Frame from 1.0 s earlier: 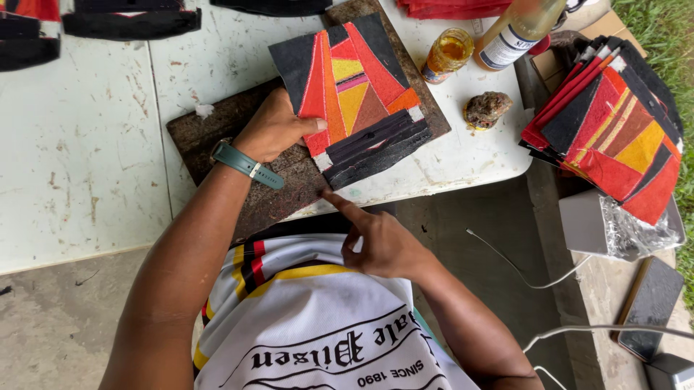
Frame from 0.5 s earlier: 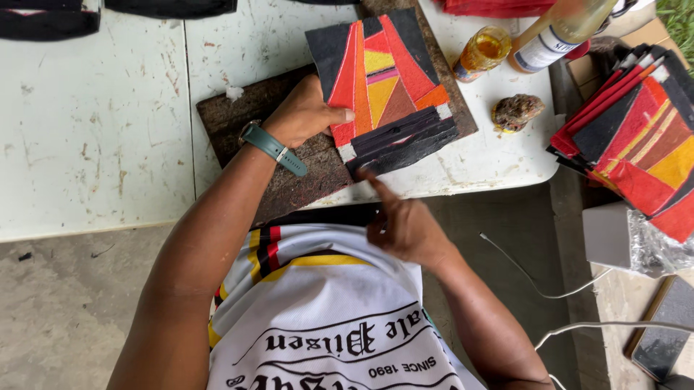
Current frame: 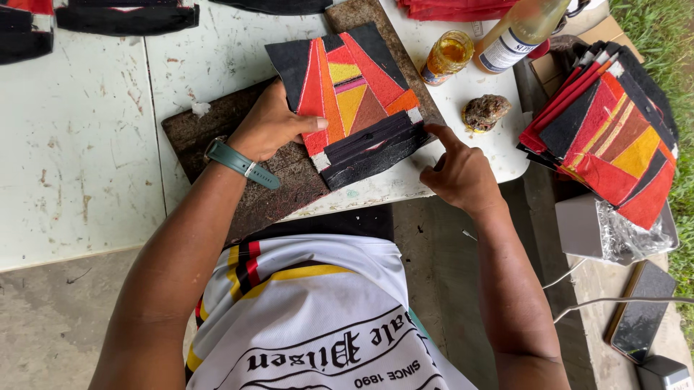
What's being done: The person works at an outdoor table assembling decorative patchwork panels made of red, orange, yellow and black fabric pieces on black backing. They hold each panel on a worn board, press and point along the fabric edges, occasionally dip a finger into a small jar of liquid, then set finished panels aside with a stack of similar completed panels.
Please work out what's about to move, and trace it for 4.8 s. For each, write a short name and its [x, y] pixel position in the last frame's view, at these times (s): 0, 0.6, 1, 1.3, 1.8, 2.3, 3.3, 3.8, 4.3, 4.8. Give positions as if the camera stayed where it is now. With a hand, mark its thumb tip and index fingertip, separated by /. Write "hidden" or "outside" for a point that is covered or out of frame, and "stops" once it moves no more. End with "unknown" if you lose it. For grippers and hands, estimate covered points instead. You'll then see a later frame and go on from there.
red, orange, yellow and black patchwork panel: [348, 104] [352, 105] [354, 105] [331, 86] [318, 102] [343, 108] [345, 108] [347, 108] [342, 108] [341, 111]
left hand: [324, 123]/[306, 90] [311, 68]/[291, 31] [324, 74]/[311, 44] [282, 79]/[248, 17] [290, 130]/[293, 117] [322, 156]/[316, 123] [319, 149]/[318, 121] [317, 150]/[317, 123] [313, 148]/[311, 117] [309, 153]/[308, 121]
right hand: [431, 175]/[427, 127] [391, 220]/[381, 162] [380, 219]/[368, 180] [477, 94]/[466, 49] [489, 88]/[458, 56] [434, 195]/[435, 125] [397, 212]/[391, 148] [368, 208]/[354, 153] [468, 93]/[468, 67] [460, 162]/[452, 83]

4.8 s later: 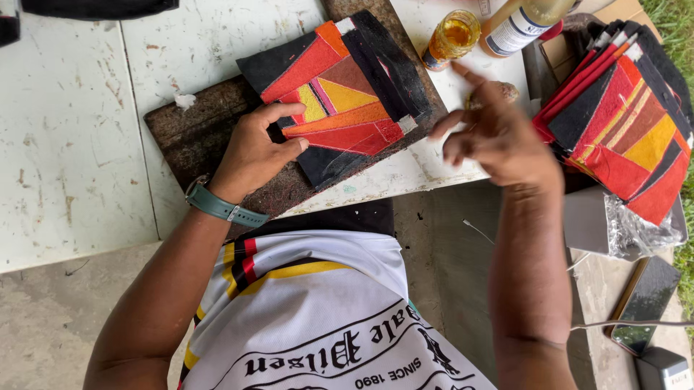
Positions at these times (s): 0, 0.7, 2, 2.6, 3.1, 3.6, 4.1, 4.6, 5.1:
left hand: [304, 145]/[302, 110] [305, 142]/[303, 108] [307, 143]/[303, 109] [303, 144]/[309, 115] [309, 148]/[310, 113] [309, 146]/[310, 111] [311, 143]/[311, 111] [310, 144]/[310, 111] [295, 111]/[253, 45]
right hand: [464, 155]/[456, 68] [414, 174]/[426, 100] [419, 171]/[397, 128] [464, 75]/[452, 41] [491, 111]/[485, 72] [406, 207]/[392, 139] [353, 229]/[341, 168] [351, 233]/[336, 179] [407, 186]/[398, 129]

